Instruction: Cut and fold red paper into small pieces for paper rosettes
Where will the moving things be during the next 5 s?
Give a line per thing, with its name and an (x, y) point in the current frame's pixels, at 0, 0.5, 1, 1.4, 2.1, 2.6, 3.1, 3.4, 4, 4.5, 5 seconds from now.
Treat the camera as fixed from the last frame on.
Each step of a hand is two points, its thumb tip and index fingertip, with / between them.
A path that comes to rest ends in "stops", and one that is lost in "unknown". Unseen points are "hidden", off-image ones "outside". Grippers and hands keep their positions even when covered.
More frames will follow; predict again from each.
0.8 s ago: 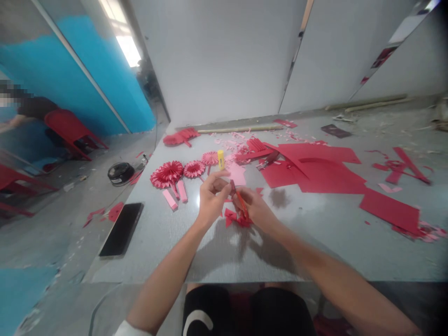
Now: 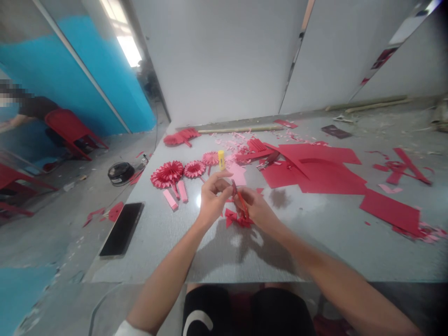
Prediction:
red-handled scissors: (241, 199) (257, 187) (305, 174) (275, 176) (271, 185) (269, 182) (272, 183) stops
small folded red paper piece: (234, 187) (233, 187) (221, 181) (219, 182) (225, 192) (222, 191) (219, 193) hidden hidden hidden hidden
left hand: (233, 188)/(233, 176) (234, 186)/(232, 177) (224, 180)/(226, 176) (224, 183)/(222, 176) (222, 192)/(229, 189) (218, 193)/(224, 188) (216, 197)/(221, 192) (224, 211)/(229, 189) (229, 218)/(230, 183) (212, 206)/(221, 192) (219, 206)/(227, 199)
right hand: (234, 195)/(236, 201) (248, 180)/(250, 188) (323, 158)/(305, 166) (267, 173)/(271, 176) (267, 181)/(266, 182) (262, 183)/(262, 179) unknown

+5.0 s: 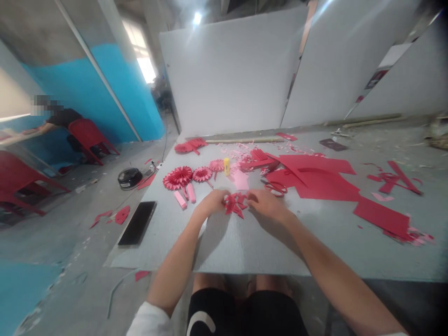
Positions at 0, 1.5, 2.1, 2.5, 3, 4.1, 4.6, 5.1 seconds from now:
left hand: (224, 206)/(231, 200) (244, 194)/(244, 192) (245, 195)/(243, 190) (242, 193)/(241, 192) (238, 194)/(242, 191) (245, 190)/(245, 192) (244, 191)/(244, 194) (244, 191)/(242, 195)
right hand: (247, 203)/(247, 203) (245, 191)/(246, 195) (244, 192)/(243, 193) (244, 190)/(245, 192) (245, 188)/(245, 193) (245, 191)/(245, 197) stops

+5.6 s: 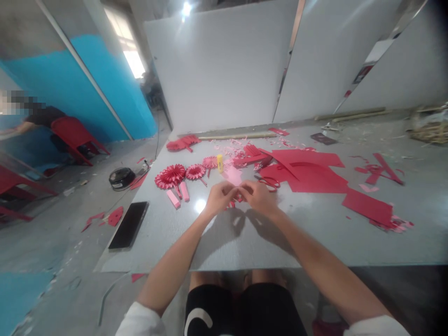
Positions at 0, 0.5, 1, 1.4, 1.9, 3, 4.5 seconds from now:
small folded red paper piece: (237, 190) (236, 189) (235, 189) (227, 185) (228, 186) (239, 189) (237, 187)
left hand: (239, 188)/(236, 193) (235, 183)/(233, 189) (236, 183)/(237, 190) (231, 181)/(231, 186) (231, 183)/(232, 188) (240, 190)/(241, 195) (237, 193)/(241, 185)
right hand: (239, 189)/(239, 193) (237, 188)/(238, 193) (239, 186)/(241, 188) (243, 198)/(243, 196) (246, 203)/(245, 206) (241, 190)/(239, 189) (240, 188)/(239, 186)

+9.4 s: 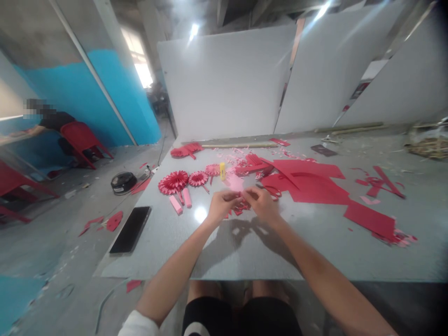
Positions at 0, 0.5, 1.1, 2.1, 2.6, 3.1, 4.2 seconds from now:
red-handled scissors: (270, 190) (270, 190) (270, 190) (270, 190) (268, 189) (267, 188) (236, 205)
small folded red paper piece: (241, 196) (239, 196) (238, 196) (238, 195) (231, 193) (230, 192) (227, 189)
left hand: (244, 199)/(243, 196) (238, 198)/(239, 195) (240, 196)/(238, 194) (238, 196)/(238, 191) (233, 195)/(234, 187) (234, 191)/(233, 192) (226, 188)/(220, 183)

